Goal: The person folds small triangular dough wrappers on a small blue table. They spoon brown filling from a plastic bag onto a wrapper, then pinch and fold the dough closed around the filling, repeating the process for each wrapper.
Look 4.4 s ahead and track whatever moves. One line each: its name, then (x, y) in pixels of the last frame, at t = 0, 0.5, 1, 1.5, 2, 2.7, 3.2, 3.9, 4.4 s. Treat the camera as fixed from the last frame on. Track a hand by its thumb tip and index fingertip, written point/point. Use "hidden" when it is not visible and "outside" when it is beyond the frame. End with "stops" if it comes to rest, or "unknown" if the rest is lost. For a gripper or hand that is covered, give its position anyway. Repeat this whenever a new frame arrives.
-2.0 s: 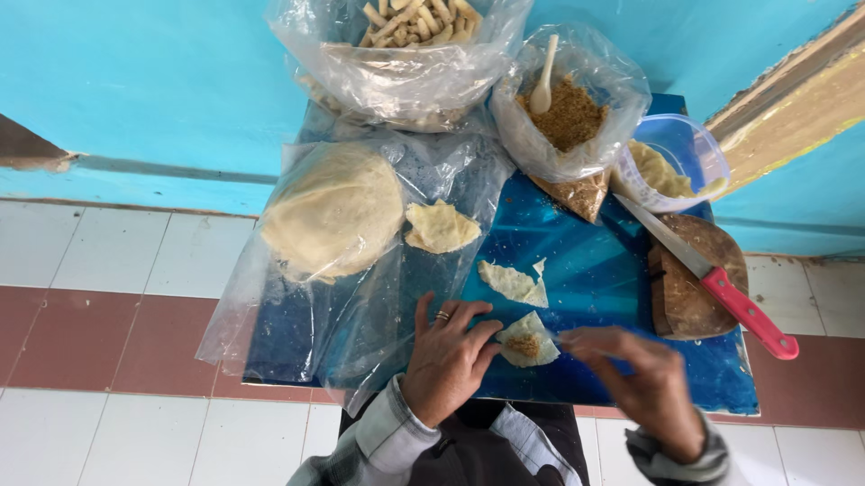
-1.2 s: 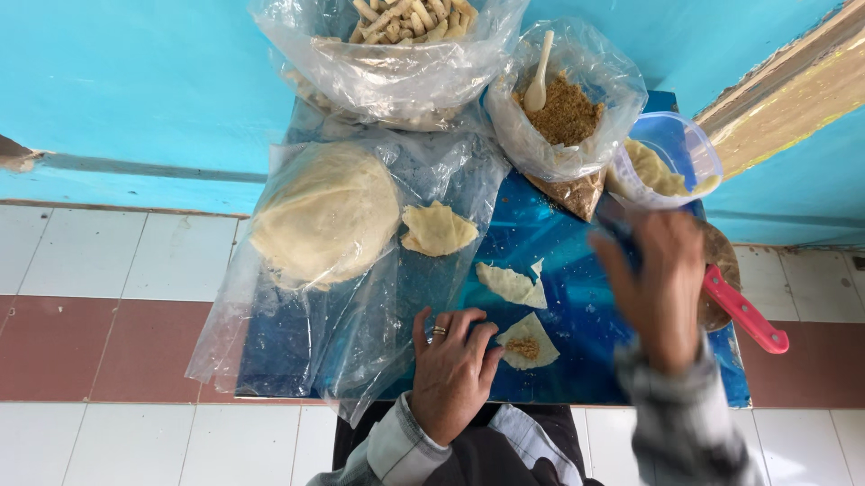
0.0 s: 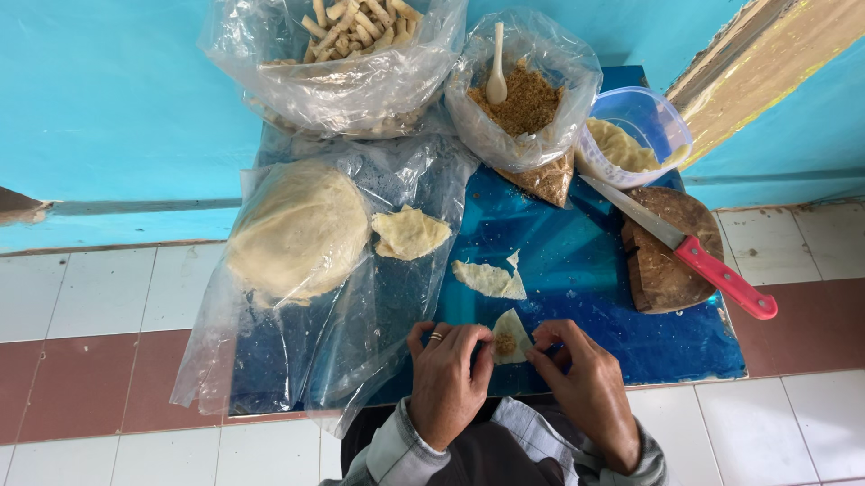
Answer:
triangular dough wrapper with filling: (510, 339) (507, 335) (506, 329) (506, 328) (502, 328) (504, 329) (504, 328) (501, 327) (510, 301)
left hand: (491, 349)/(486, 342) (497, 365)/(503, 337) (488, 347)/(495, 345) (498, 333)/(491, 324) (499, 354)/(496, 346) (500, 355)/(499, 343) (490, 341)/(488, 337) (495, 337)/(498, 320) (466, 298)/(477, 291)
right hand: (531, 353)/(541, 335) (524, 354)/(525, 339) (505, 361)/(511, 339) (514, 351)/(508, 339) (513, 340)/(510, 333) (514, 345)/(515, 335) (509, 347)/(509, 332) (520, 336)/(512, 320) (508, 316)/(511, 288)

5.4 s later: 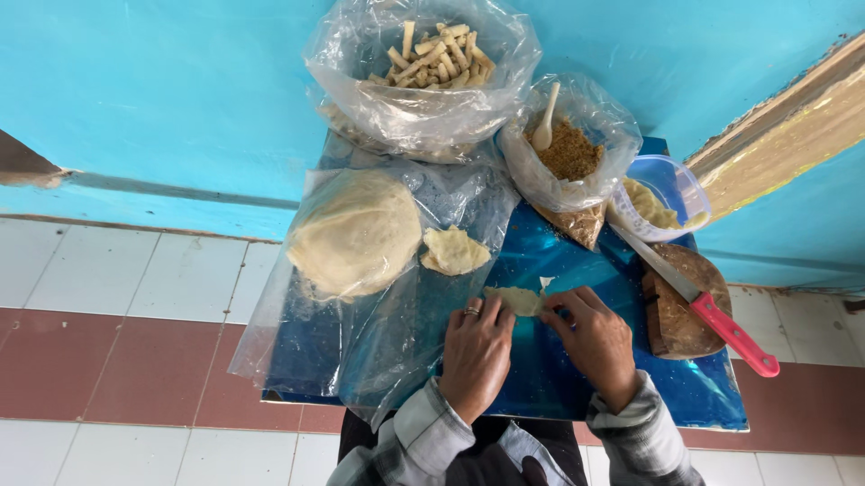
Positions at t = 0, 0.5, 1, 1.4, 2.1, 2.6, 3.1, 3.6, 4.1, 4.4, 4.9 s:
ragged oblong dough wrapper: (515, 301) (516, 310) (510, 306) (517, 307) (540, 303) (540, 303) (540, 303) (540, 303) (540, 303) (540, 303) (531, 307)
tiny white plastic spoon: hidden hidden hidden hidden hidden hidden hidden (558, 166) (557, 165) (556, 179) (561, 201)
left hand: (504, 328)/(505, 319) (491, 339)/(496, 323) (490, 338)/(499, 318) (494, 330)/(508, 304) (489, 331)/(502, 302) (494, 333)/(493, 329) (495, 327)/(492, 319) (508, 327)/(494, 314) (507, 326)/(496, 315) (500, 324)/(491, 321) (490, 311)/(481, 302)
right hand: (545, 314)/(551, 305) (527, 292)/(537, 289) (514, 302)/(520, 295) (515, 295)/(521, 290) (657, 215)/(651, 209) (658, 221)/(657, 214) (571, 164)/(575, 161) (581, 154)/(577, 151) (581, 146)/(581, 160) (557, 162)/(555, 164) (600, 201)/(590, 196)

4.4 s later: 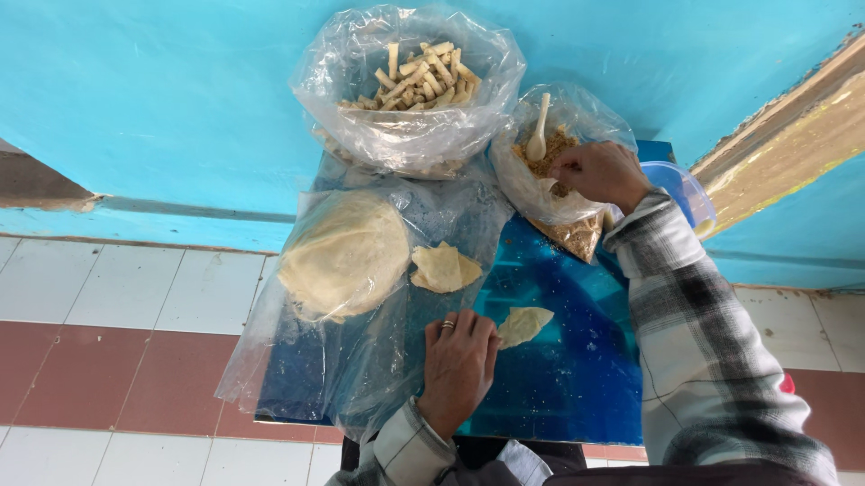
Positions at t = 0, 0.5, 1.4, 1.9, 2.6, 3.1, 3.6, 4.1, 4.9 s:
tiny white plastic spoon: (560, 188) (561, 212) (526, 317) (524, 320) (561, 306) (556, 179) stops
left hand: (499, 340)/(489, 337) (488, 327)/(478, 318) (487, 332)/(480, 320) (486, 332)/(479, 318) (488, 332)/(482, 316) (503, 340)/(502, 323) (504, 345)/(504, 318) (503, 346)/(512, 331) (499, 331)/(498, 329)
right hand: (557, 172)/(556, 173) (599, 211)/(589, 207) (558, 328)/(546, 317) (555, 327)/(544, 318) (593, 311)/(592, 296) (549, 306)/(556, 281) (535, 331)/(538, 321) (531, 340)/(526, 329) (515, 346)/(510, 333)

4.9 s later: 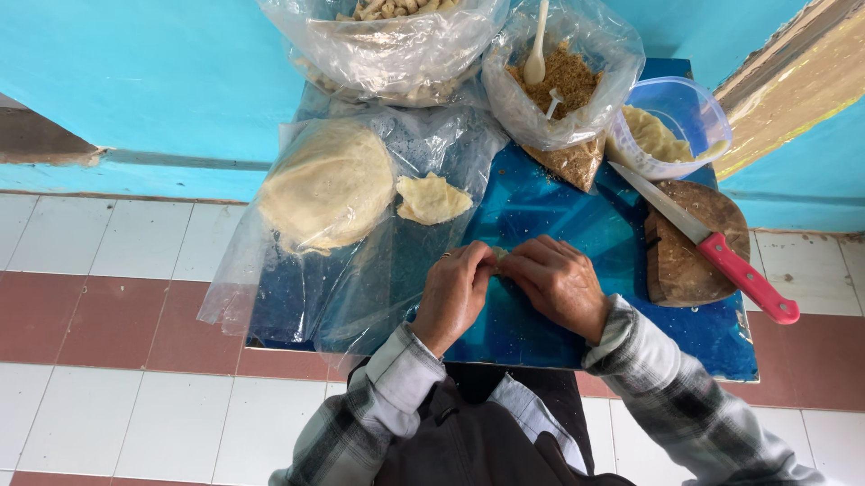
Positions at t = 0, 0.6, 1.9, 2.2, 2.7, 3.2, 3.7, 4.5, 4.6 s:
ragged oblong dough wrapper: (499, 257) (498, 258) (497, 252) (497, 253) (500, 244) (506, 236) (505, 265) (496, 220) (497, 220)
left hand: (491, 264)/(489, 261) (496, 271)/(498, 266) (492, 262)/(490, 255) (484, 257)/(492, 252) (493, 253)/(495, 247) (494, 239)/(487, 235) (498, 275)/(497, 257) (488, 216)/(500, 206) (493, 218)/(498, 208)
right hand: (507, 278)/(502, 265) (507, 268)/(505, 256) (508, 262)/(506, 253) (508, 262)/(510, 247) (511, 258)/(506, 242) (507, 249)/(506, 221) (504, 276)/(512, 253) (643, 180)/(656, 171) (649, 180)/(667, 168)

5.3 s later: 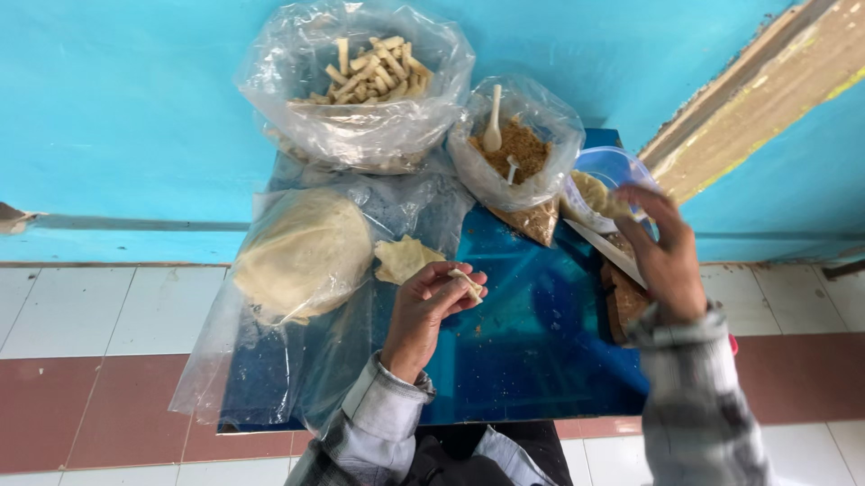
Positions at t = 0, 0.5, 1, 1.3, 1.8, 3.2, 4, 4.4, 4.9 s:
ragged oblong dough wrapper: (468, 283) (471, 286) (480, 287) (485, 289) (491, 291) (491, 298) (493, 308) (489, 303) (487, 299)
left hand: (462, 279)/(468, 268) (466, 283)/(470, 275) (474, 281)/(480, 271) (477, 285)/(487, 273) (478, 288)/(490, 277) (477, 304)/(478, 291) (483, 308)/(483, 305) (483, 300)/(480, 299) (478, 291)/(483, 280)
right hand: (607, 223)/(610, 199) (599, 237)/(603, 216) (515, 320)/(495, 288) (525, 303)/(499, 278) (546, 298)/(503, 286) (502, 310)/(495, 294) (495, 304)/(501, 297) (498, 310)/(497, 305) (499, 311)/(494, 293)

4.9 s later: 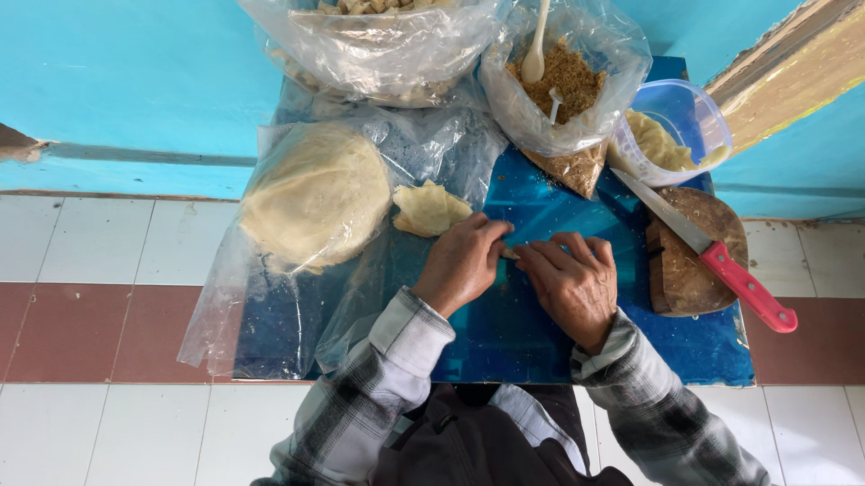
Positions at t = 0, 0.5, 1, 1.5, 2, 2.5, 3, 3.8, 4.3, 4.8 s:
ragged oblong dough wrapper: (510, 252) (519, 242) outside hidden hidden hidden hidden hidden hidden hidden
plain triangular dough wrapper: hidden hidden hidden (434, 199) (433, 198) (466, 149) (503, 292) (500, 333) stops
left hand: (501, 243)/(508, 231) (512, 236)/(505, 235) (423, 258)/(426, 249) (411, 247)/(418, 237) (435, 256)/(438, 225) (428, 261)/(431, 229) (502, 301)/(496, 266) (477, 367)/(481, 347) (474, 356)/(478, 342) (489, 353)/(478, 327)
right hand: (522, 266)/(519, 248) (519, 250)/(519, 232) outside (446, 211)/(445, 204) (439, 198)/(441, 186) (481, 143)/(475, 141) (531, 278)/(522, 270) (505, 313)/(499, 276) (494, 397)/(493, 333) (547, 308)/(536, 289)

